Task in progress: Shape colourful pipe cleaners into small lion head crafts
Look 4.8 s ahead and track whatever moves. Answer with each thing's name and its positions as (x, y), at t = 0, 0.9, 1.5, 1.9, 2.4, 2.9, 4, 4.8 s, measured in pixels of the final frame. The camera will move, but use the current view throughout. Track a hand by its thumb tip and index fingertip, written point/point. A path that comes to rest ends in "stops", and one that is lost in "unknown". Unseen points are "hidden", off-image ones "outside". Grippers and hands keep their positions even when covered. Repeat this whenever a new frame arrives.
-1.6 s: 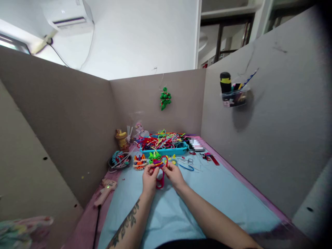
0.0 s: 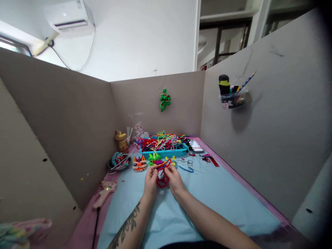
red and purple pipe cleaner craft: (161, 172) (163, 170) (166, 167) (162, 167) (164, 168) (163, 170) (167, 164) (164, 174)
left hand: (158, 169)/(158, 167) (160, 171)/(156, 168) (160, 171)/(156, 168) (163, 172)/(157, 172) (164, 173)/(158, 172) (162, 173)/(159, 169) (159, 170)/(155, 168) (166, 180)/(165, 168)
right hand: (165, 168)/(167, 171) (168, 168)/(167, 166) (169, 167)/(172, 167) (165, 169)/(167, 169) (167, 169)/(170, 169) (167, 167)/(168, 167) (170, 166)/(172, 165) (164, 177)/(165, 176)

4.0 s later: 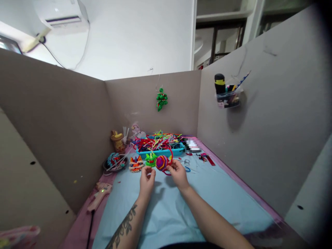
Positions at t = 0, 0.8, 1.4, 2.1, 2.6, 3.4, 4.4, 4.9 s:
red and purple pipe cleaner craft: (164, 164) (161, 175) (160, 175) (160, 175) (166, 185) (160, 179) (158, 174) (154, 171)
left hand: (155, 171)/(152, 168) (163, 180)/(162, 169) (160, 182)/(160, 166) (160, 181)/(159, 168) (164, 192)/(163, 174) (162, 184)/(159, 169) (161, 180)/(157, 167) (157, 179)/(151, 165)
right hand: (167, 166)/(168, 165) (161, 177)/(162, 176) (162, 175)/(164, 176) (165, 170)/(164, 173) (166, 172)/(164, 172) (163, 175)/(163, 178) (165, 175)/(161, 171) (160, 191)/(156, 196)

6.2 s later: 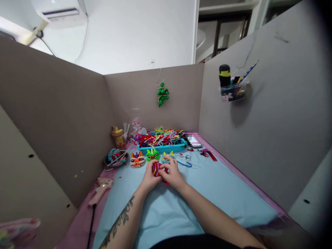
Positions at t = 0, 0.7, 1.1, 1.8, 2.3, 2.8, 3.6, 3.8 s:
left hand: (161, 177)/(159, 163) (158, 169)/(152, 160) (157, 167)/(153, 161) unknown

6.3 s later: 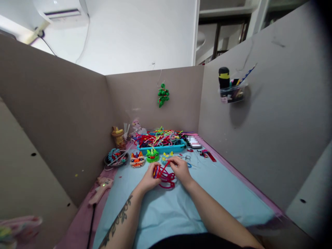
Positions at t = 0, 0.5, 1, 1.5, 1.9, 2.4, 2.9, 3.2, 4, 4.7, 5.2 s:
red and purple pipe cleaner craft: (163, 175) (162, 175) (162, 174) (158, 171) (158, 170) (155, 167) (155, 168) (158, 171) (159, 171) (160, 172) (158, 169)
left hand: (160, 181)/(161, 166) (158, 180)/(162, 167) (158, 179)/(163, 167) (156, 175)/(156, 164) (157, 176)/(156, 164) (155, 172)/(151, 162) (156, 172)/(152, 162) (161, 173)/(157, 163) (159, 175)/(158, 165) (161, 176)/(160, 166) (159, 173)/(157, 164)
right hand: (171, 162)/(167, 162) (165, 167)/(165, 167) (167, 168)/(166, 166) (164, 175)/(159, 171) (160, 176)/(158, 167) (161, 171)/(159, 174) (169, 162)/(161, 167) (164, 169)/(161, 170) (161, 173)/(159, 171) (162, 171)/(162, 173) (162, 171)/(159, 168)

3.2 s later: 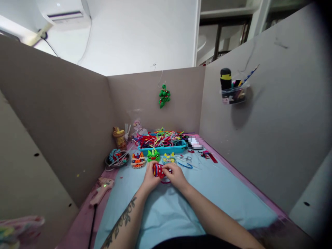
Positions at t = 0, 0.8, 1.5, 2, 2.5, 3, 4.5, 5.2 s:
red and purple pipe cleaner craft: (159, 172) (160, 172) (161, 173) (159, 170) (165, 176) (161, 172) (157, 169) (157, 169)
left hand: (162, 175)/(158, 164) (160, 176)/(159, 165) (162, 177)/(161, 167) (160, 174)/(158, 165) (162, 182)/(165, 167) (161, 178)/(159, 163) (159, 173)/(156, 162) (159, 174)/(156, 162)

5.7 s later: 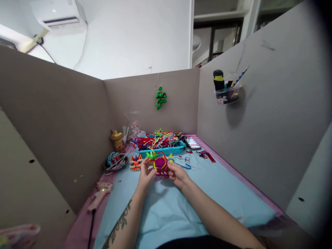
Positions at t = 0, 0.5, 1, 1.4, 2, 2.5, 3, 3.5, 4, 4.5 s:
red and purple pipe cleaner craft: (161, 165) (160, 167) (156, 170) (159, 162) (159, 162) (153, 166) (159, 168) (155, 167) (159, 169) (160, 173)
left hand: (157, 170)/(150, 159) (154, 167)/(152, 163) (150, 165)/(147, 165) (159, 169)/(155, 168) (157, 168)/(150, 161) (154, 170)/(146, 160) (161, 175)/(155, 165) (156, 175)/(151, 164) (156, 178)/(154, 166) (158, 182)/(156, 168)
right hand: (166, 163)/(168, 166) (165, 165)/(167, 168) (164, 168)/(163, 169) (162, 166)/(162, 169) (163, 171)/(162, 175) (168, 164)/(168, 162) (169, 166)/(167, 159) (165, 167)/(163, 166) (171, 158)/(167, 161) (166, 168)/(165, 167)

